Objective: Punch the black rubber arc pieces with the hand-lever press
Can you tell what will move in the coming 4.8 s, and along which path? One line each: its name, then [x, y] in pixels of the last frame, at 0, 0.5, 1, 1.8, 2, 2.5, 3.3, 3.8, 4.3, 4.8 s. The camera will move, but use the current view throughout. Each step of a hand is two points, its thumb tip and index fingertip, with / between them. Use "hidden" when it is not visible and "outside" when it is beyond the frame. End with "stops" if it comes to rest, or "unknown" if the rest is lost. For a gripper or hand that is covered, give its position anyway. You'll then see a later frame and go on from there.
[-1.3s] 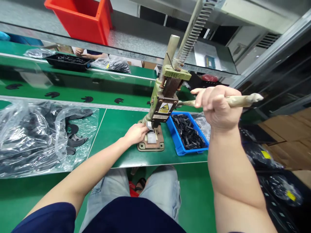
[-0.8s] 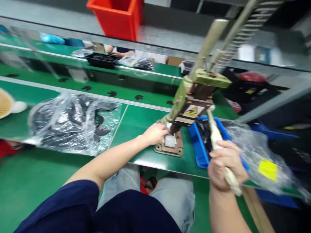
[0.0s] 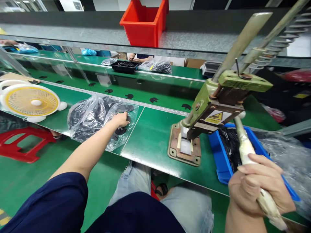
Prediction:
tape-wrapped press lever: [246, 149] [246, 150] [247, 154] [247, 155] [247, 156] [248, 155] [246, 151] [246, 150] [247, 152] [248, 152]
black rubber arc piece: [122, 127] [154, 132] [168, 136] [185, 137] [186, 141] [186, 143] [184, 138] [184, 138] hidden hidden
black rubber arc piece: hidden hidden [125, 135] [125, 135] [125, 135] [125, 135] [122, 132] [121, 130] [163, 142] [172, 142]
left hand: [129, 123]/[127, 117] [152, 134]/[154, 128] [168, 137]/[165, 136] [184, 138]/[177, 138] [188, 138]/[181, 138] [188, 139]/[184, 139] [141, 124]/[142, 123] [117, 132]/[118, 130] [161, 141]/[159, 142] [169, 143]/[166, 144]

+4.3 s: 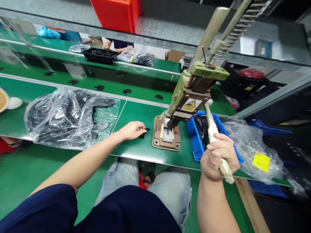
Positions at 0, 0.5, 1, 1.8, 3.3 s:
tape-wrapped press lever: [213, 132] [214, 132] [214, 133] [215, 133] [287, 105]
small black plastic clip: [168, 131] [168, 131] [168, 131] [168, 131] [170, 147]
black rubber arc piece: [145, 131] [154, 131] [162, 125] [167, 123] [161, 146]
left hand: [145, 132]/[143, 133] [153, 133]/[150, 135] [164, 127]/[159, 128] [166, 128]/[160, 128] [168, 148]/[160, 149]
right hand: [214, 152]/[211, 157] [214, 152]/[211, 156] [214, 153]/[211, 157] [216, 153]/[211, 157] [165, 148]/[165, 148]

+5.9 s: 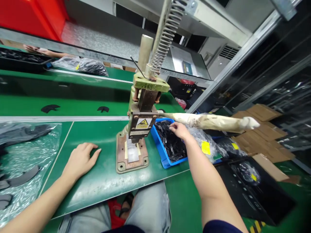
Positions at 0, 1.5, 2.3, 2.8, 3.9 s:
tape-wrapped press lever: [207, 122] [207, 122] [207, 122] [193, 136] [167, 142]
small black plastic clip: hidden [129, 186] [122, 150] [131, 143] hidden
black rubber arc piece: [23, 177] [23, 177] [23, 177] [23, 177] [30, 171]
left hand: [100, 150]/[97, 148] [126, 192]/[130, 184] [119, 153]/[120, 152] [125, 147]/[129, 146] [37, 173]/[34, 169]

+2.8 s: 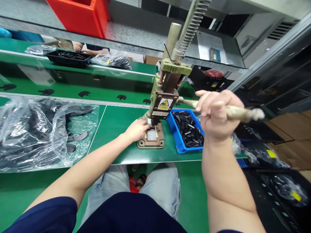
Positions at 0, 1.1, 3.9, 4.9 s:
tape-wrapped press lever: [211, 109] [185, 124] stops
black rubber arc piece: [79, 137] [84, 134] [147, 129] [146, 128]
left hand: [145, 129]/[148, 129] [87, 137]/[85, 134] [153, 127]/[150, 126] [148, 119]/[146, 127]
right hand: [214, 103]/[210, 113] [183, 146]/[184, 145] [186, 143]/[184, 145] [186, 143]/[184, 145]

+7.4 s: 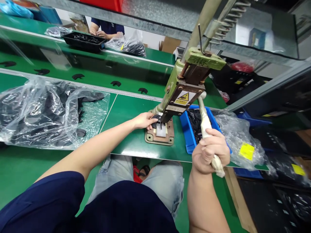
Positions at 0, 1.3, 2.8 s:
tape-wrapped press lever: [207, 127] [211, 125] [264, 97]
black rubber arc piece: [156, 118] [156, 119] [158, 138]
left hand: [159, 120]/[155, 122] [160, 121]/[156, 123] [159, 142]/[148, 145]
right hand: [210, 149]/[203, 151] [224, 145]/[215, 146] [157, 146]/[157, 147]

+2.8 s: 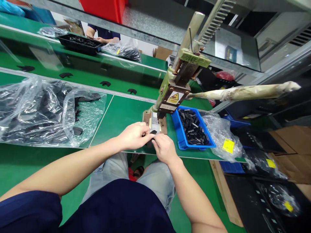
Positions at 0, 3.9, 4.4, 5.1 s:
left hand: [154, 136]/[144, 139] [134, 122]/[130, 121] [134, 122]/[131, 121] [133, 120]/[131, 120]
right hand: [152, 140]/[152, 141] [197, 104]/[199, 104] [184, 123]/[187, 118] [197, 125]/[195, 122]

